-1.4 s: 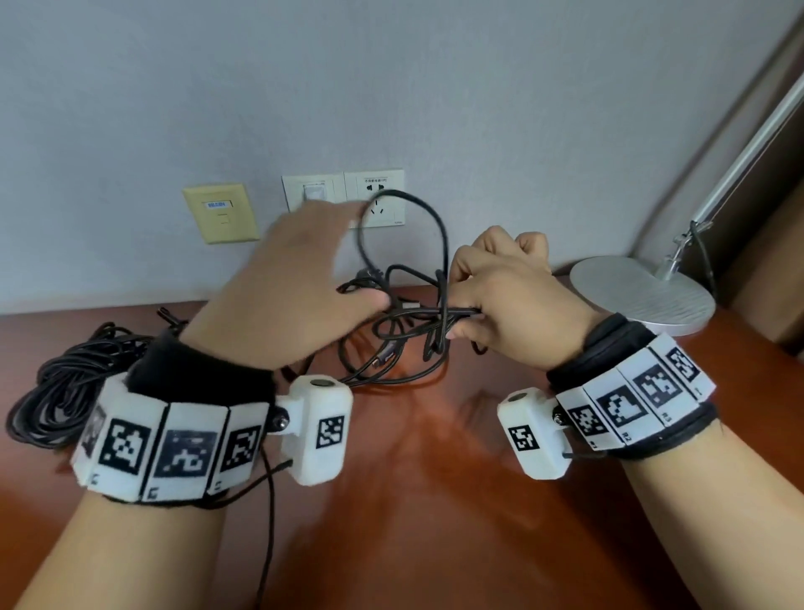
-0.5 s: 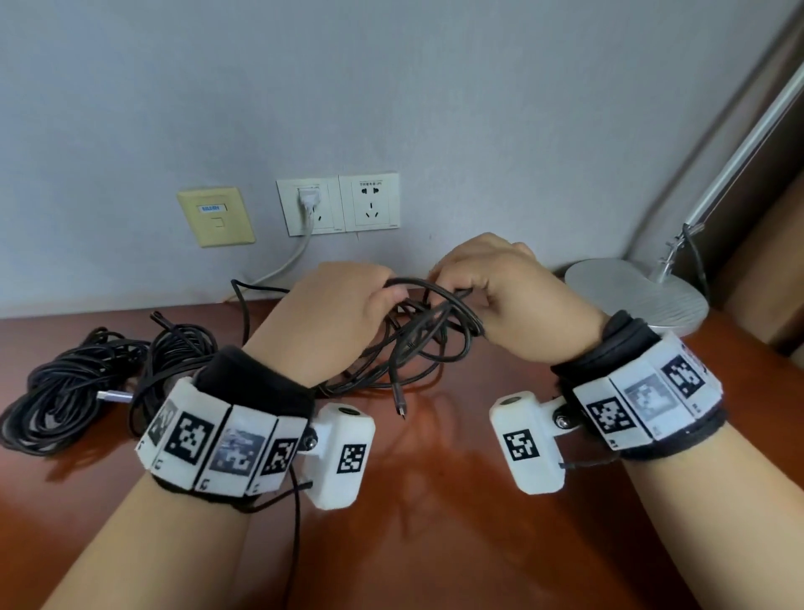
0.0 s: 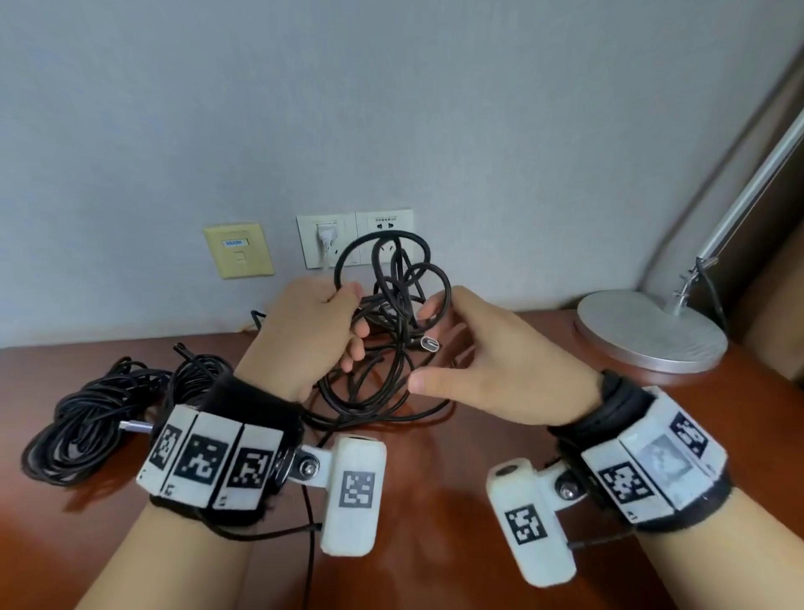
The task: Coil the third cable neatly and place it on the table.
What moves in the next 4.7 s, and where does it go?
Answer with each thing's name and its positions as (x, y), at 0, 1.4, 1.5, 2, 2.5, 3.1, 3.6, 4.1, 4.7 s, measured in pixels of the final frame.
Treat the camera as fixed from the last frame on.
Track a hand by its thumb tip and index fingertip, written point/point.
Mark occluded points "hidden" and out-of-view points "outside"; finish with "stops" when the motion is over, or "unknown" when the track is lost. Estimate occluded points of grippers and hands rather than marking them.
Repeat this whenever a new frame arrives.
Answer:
black USB cable: (389, 327) (402, 326) (401, 319) (398, 321) (394, 334) (423, 340) (435, 370) (409, 357) (418, 364)
left hand: (356, 281)/(366, 312) (378, 287)/(390, 322) (382, 284)/(390, 320) (392, 285)/(360, 304) (383, 306)/(405, 336) (399, 299)/(415, 336) (431, 318)/(405, 361) (390, 306)/(375, 342) (403, 315)/(389, 355)
right hand: (405, 381)/(420, 326) (422, 342)/(438, 332) (416, 341)/(437, 338) (418, 337)/(436, 290) (494, 292)/(457, 322) (512, 282)/(515, 276) (436, 285)/(473, 316) (439, 285)/(431, 335) (430, 306)/(430, 337)

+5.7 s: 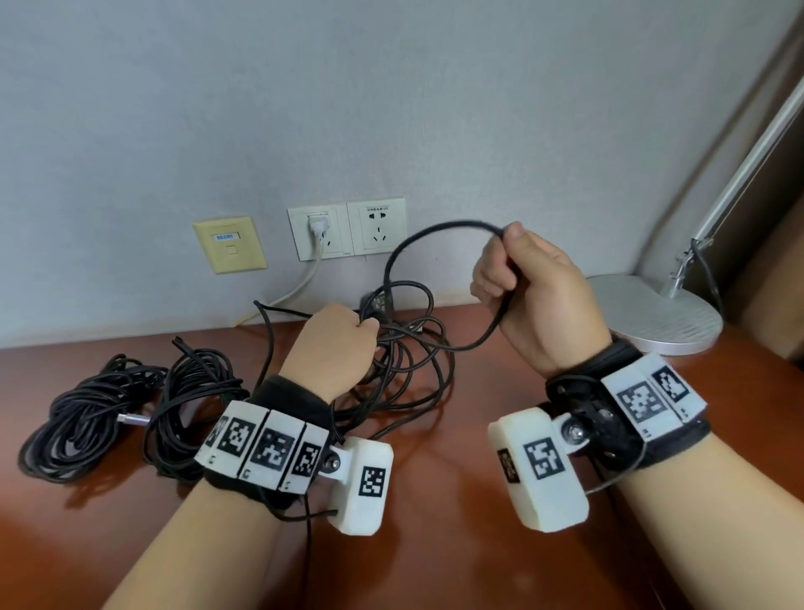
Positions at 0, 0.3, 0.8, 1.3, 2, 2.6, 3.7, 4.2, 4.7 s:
black USB cable: (408, 340) (406, 346) (405, 350) (382, 345) (392, 344) (389, 336) (381, 331) (419, 365) (403, 340)
left hand: (371, 315)/(357, 343) (366, 314)/(350, 345) (377, 314)/(357, 343) (361, 294)/(344, 339) (380, 291)/(354, 331) (367, 268)/(369, 298) (337, 263)/(346, 287) (414, 315)/(430, 335) (383, 284)/(407, 287)
right hand: (503, 229)/(497, 260) (550, 273)/(542, 256) (461, 287)/(449, 269) (423, 325)/(444, 341) (434, 293)/(444, 323) (439, 308)/(408, 280) (431, 305)/(428, 319) (437, 296)/(448, 310) (463, 278)/(464, 293)

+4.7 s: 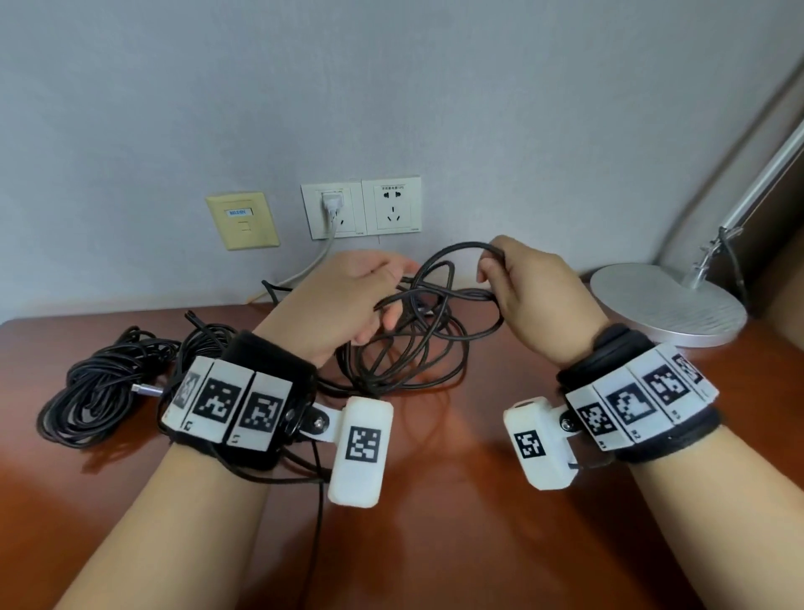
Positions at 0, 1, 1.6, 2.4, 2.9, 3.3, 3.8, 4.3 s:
black USB cable: (417, 321) (434, 322) (426, 322) (406, 328) (438, 328) (396, 329) (437, 342) (419, 333)
left hand: (398, 262)/(422, 266) (484, 423)/(440, 397) (414, 377)/(397, 384) (366, 274)/(381, 287) (413, 253)/(408, 294) (310, 242)/(322, 270) (435, 264)/(434, 284) (384, 252)/(398, 261)
right hand: (481, 259)/(481, 274) (509, 286)/(520, 268) (505, 394)/(513, 394) (495, 275)/(496, 299) (478, 272)/(487, 288) (487, 277)/(513, 301) (447, 326)/(470, 299) (476, 273)/(467, 287)

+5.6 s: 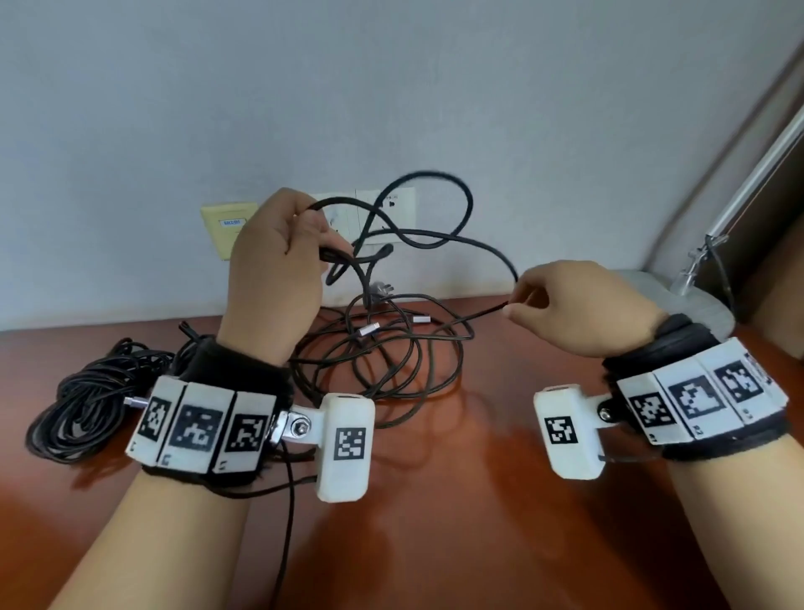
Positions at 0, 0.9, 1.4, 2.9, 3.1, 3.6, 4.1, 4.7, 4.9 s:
black USB cable: (383, 327) (415, 320) (403, 332) (406, 350) (399, 346) (437, 363) (387, 349) stops
left hand: (308, 211)/(330, 228) (362, 229)/(375, 260) (334, 226)/(352, 250) (316, 237)/(328, 257) (289, 247)/(294, 284) (455, 289)/(454, 312) (324, 273)/(312, 271) (300, 219)/(325, 239) (266, 231)/(292, 245)
right hand: (499, 301)/(509, 303) (529, 222)/(533, 212) (542, 315)/(545, 341) (530, 279)/(523, 299) (558, 246)/(551, 252) (456, 275)/(439, 272) (485, 284)/(502, 303) (513, 263)/(526, 264) (555, 225)/(556, 240)

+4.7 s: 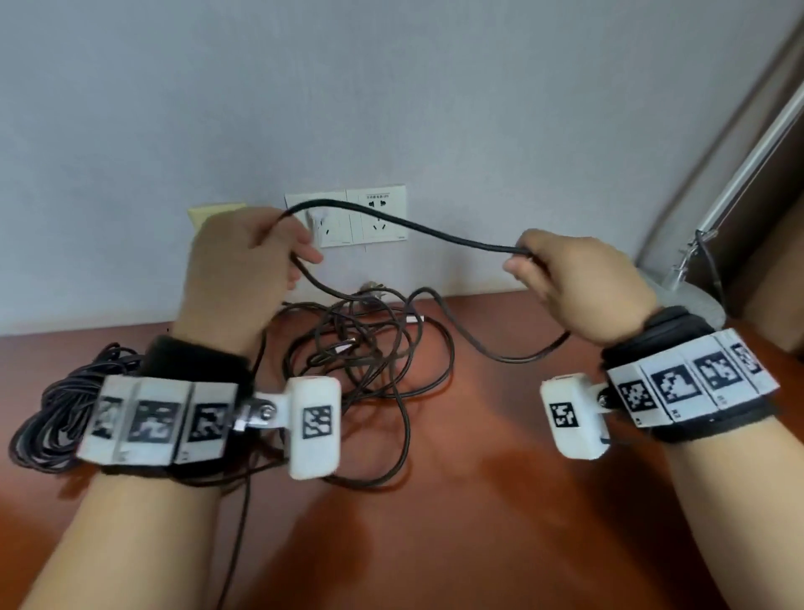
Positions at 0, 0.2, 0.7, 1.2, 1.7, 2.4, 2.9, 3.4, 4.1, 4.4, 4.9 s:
black USB cable: (377, 346) (378, 348) (393, 339) (404, 335) (420, 327) (401, 343) (383, 355) (385, 374) (362, 396) (402, 384) (412, 364)
left hand: (287, 220)/(313, 239) (254, 232)/(281, 246) (375, 334)/(347, 290) (375, 384)/(372, 386) (438, 358)/(420, 366) (404, 279)/(386, 318) (321, 247)/(323, 277) (314, 249)/(332, 256) (239, 324)/(243, 360) (263, 341)/(255, 372) (305, 364)/(306, 384)
right hand: (505, 261)/(518, 262) (547, 223)/(547, 238) (520, 232)/(503, 249) (495, 237)/(502, 218) (453, 299)/(450, 300) (433, 296)/(469, 270) (492, 301)/(473, 261) (442, 341)/(439, 298) (440, 416)/(430, 398) (497, 378)/(507, 382) (389, 455)/(402, 443)

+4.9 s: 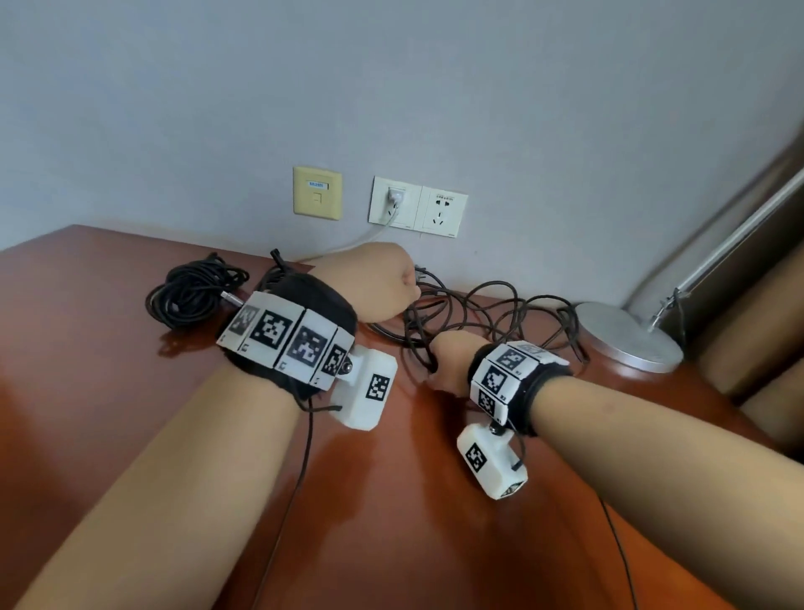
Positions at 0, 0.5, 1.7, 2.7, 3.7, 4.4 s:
black USB cable: (465, 314) (452, 304) (421, 286) (429, 306) (432, 311) (414, 303)
left hand: (410, 285)/(399, 302) (417, 297)/(408, 328) (402, 168)/(404, 183) (379, 212)/(377, 245) (419, 223)/(410, 263) (359, 181)/(346, 213)
right hand: (427, 380)/(436, 376) (492, 300)/(485, 305) (421, 258)/(411, 275) (446, 268)/(441, 278) (460, 252)/(450, 262) (471, 269)/(476, 276)

